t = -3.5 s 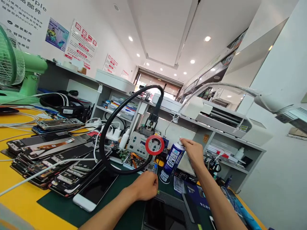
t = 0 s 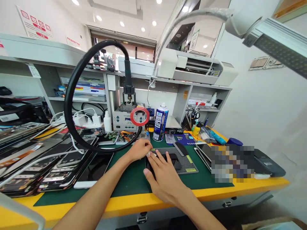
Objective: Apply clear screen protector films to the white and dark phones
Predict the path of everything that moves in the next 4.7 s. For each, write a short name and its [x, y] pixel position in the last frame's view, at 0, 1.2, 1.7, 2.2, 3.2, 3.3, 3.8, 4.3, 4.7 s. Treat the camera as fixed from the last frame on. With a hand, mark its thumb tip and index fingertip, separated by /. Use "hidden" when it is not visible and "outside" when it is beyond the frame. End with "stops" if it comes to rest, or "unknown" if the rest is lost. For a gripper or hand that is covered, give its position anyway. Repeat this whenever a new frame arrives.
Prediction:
small white cleaning wipe: [151, 152] [176, 164] [175, 156] [174, 158] [175, 163] [175, 163] [174, 159] [169, 152] [152, 154]
right hand: [147, 170]/[147, 155] [179, 181]/[174, 164] [175, 168]/[173, 157] [174, 172]/[171, 160] [175, 179]/[172, 165] [175, 181]/[172, 166] [175, 178]/[172, 160] [166, 168]/[167, 153] [148, 169]/[151, 154]

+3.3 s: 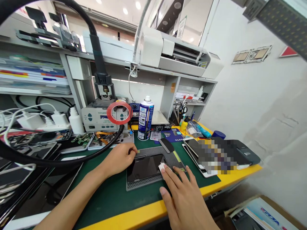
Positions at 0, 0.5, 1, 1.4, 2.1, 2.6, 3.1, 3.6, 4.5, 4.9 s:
small white cleaning wipe: [162, 167] [161, 161] [154, 154] [134, 159] [124, 174] [143, 172] [163, 164] [167, 168] [158, 153] [160, 164]
left hand: [134, 151]/[137, 155] [134, 151]/[138, 155] [131, 149]/[135, 151] [129, 149]/[134, 149] [131, 148]/[134, 148] [131, 149]/[134, 148] [133, 148]/[134, 149] stops
right hand: [162, 190]/[158, 170] [162, 184]/[158, 163] [150, 174]/[152, 155] [127, 182]/[133, 159] [115, 207]/[118, 177] [141, 201]/[138, 175] [165, 184]/[160, 165] [169, 193]/[163, 171] [157, 168]/[156, 155] [161, 183]/[157, 166]

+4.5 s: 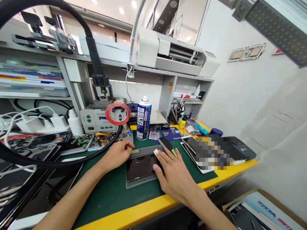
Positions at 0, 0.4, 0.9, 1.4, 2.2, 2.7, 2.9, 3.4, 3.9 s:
small white cleaning wipe: [156, 152] [159, 162] [156, 154] [163, 166] [155, 153] [131, 159] [129, 162] [123, 172] [132, 173]
right hand: [156, 166]/[154, 154] [160, 180]/[156, 164] [155, 169]/[154, 156] [163, 188]/[159, 168] [155, 171]/[153, 155] [127, 180]/[131, 159] [115, 186]/[120, 162] [112, 203]/[118, 173] [128, 203]/[126, 176]

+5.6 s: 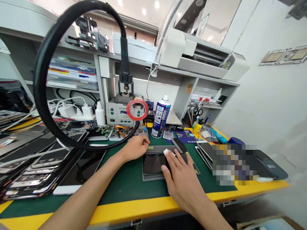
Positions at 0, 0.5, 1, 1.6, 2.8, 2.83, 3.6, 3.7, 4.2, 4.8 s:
small white cleaning wipe: [166, 152] [144, 157] [144, 168] [161, 170] [148, 159] [148, 159] [156, 170] [163, 168] [176, 162] [163, 153]
right hand: [164, 167]/[164, 153] [138, 177]/[139, 159] [140, 191]/[136, 170] [163, 191]/[156, 171] [145, 178]/[143, 160] [144, 180]/[143, 161] [157, 194]/[152, 171] [164, 191]/[159, 170] [178, 181]/[174, 163] [158, 171]/[161, 153]

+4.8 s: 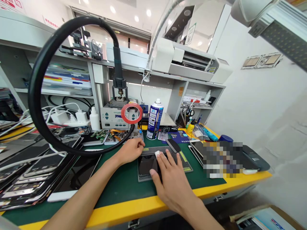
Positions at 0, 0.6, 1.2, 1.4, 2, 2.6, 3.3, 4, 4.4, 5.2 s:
small white cleaning wipe: [158, 154] [145, 163] [169, 162] [169, 163] [145, 165] [179, 136] [176, 146] stops
right hand: [153, 171]/[156, 154] [144, 185]/[144, 163] [168, 182]/[167, 162] [164, 184]/[165, 163] [141, 190]/[138, 167] [184, 146]/[179, 137] [179, 124]/[180, 122] [176, 121]/[177, 120] [178, 120]/[179, 117] [180, 123]/[181, 121]

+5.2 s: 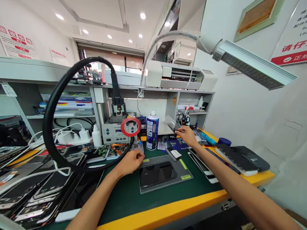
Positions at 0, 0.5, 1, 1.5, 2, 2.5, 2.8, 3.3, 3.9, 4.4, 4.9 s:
clear screen protector film: [170, 123] [167, 128] [166, 127] [165, 128] [165, 128] [168, 125] [173, 125] [164, 127] [164, 125] [175, 120] [165, 131]
right hand: [177, 131]/[178, 129] [175, 130]/[177, 129] [173, 131]/[175, 129] [171, 132]/[173, 129] [168, 136]/[169, 131] [173, 133]/[173, 129] [175, 134]/[176, 130] [166, 136]/[166, 132] [167, 129]/[168, 126] [184, 116]/[183, 116] [181, 124]/[182, 125]

